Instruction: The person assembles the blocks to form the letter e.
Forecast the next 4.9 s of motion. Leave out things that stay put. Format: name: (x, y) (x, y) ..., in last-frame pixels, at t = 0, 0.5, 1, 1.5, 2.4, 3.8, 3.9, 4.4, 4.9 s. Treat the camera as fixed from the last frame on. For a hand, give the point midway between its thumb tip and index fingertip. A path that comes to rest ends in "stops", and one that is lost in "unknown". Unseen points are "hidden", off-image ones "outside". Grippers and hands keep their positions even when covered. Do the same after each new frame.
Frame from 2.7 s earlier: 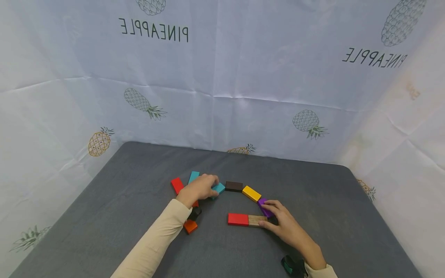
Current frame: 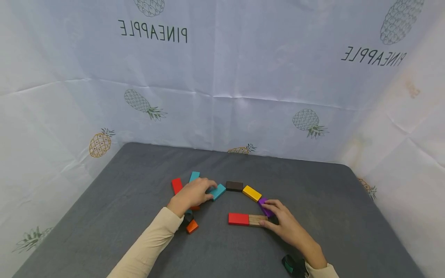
small orange square block: (195, 207) (195, 207) (195, 207) hidden hidden (195, 206) (195, 206) (208, 204) (221, 214)
left hand: (215, 196) (205, 196) (208, 192) (212, 204) (210, 210) (197, 210) (197, 211) (211, 209) (226, 218)

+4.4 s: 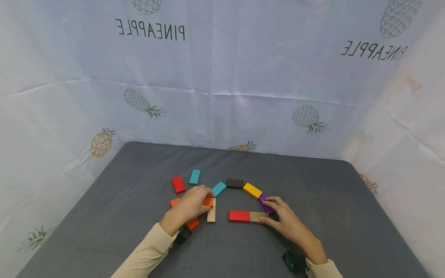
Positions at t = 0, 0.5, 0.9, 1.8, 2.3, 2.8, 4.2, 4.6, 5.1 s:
small orange square block: (208, 202) (221, 211) (222, 214) stops
left hand: (211, 207) (226, 216) (227, 217) (214, 209) (219, 211) (222, 215) (219, 205) (222, 217) (220, 211)

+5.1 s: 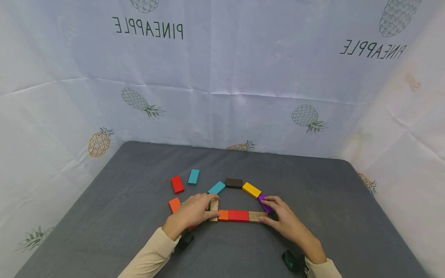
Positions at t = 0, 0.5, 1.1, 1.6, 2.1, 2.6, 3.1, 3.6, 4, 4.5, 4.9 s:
left hand: (219, 211) (217, 201) (218, 204) (218, 205) (217, 204) (214, 202) (213, 204) (224, 218) stops

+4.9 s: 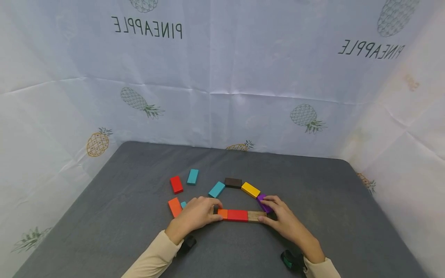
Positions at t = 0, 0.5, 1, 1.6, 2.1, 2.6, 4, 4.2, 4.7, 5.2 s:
long orange block: (175, 207) (175, 207) (175, 207) (175, 207) (175, 207) (176, 207) (203, 244) stops
left hand: (222, 216) (217, 212) (217, 211) (201, 208) (188, 212) (179, 211) (208, 251) (211, 247) (214, 241) (215, 241)

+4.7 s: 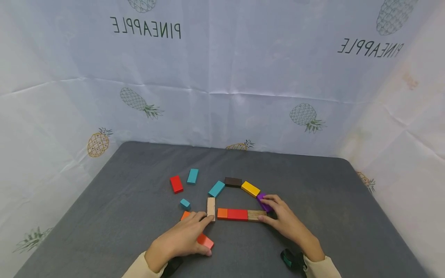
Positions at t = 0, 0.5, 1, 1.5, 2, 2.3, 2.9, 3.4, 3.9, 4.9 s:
long orange block: (204, 241) (205, 241) (205, 241) (204, 241) (204, 241) (204, 240) (208, 245) (210, 240) (211, 237) (213, 234)
left hand: (213, 240) (215, 240) (215, 241) (214, 241) (214, 240) (212, 239) (214, 255) (212, 247) (213, 245) (214, 239)

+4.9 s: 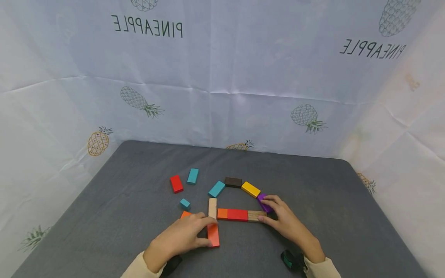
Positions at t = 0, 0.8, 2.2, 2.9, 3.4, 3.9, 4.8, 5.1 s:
red rectangular block: (177, 184) (177, 184) (177, 187) (178, 187) (196, 197) (213, 223) (230, 249) (233, 252)
left hand: (214, 240) (197, 210) (180, 193) (180, 192) (198, 203) (215, 229) (233, 258) (236, 262)

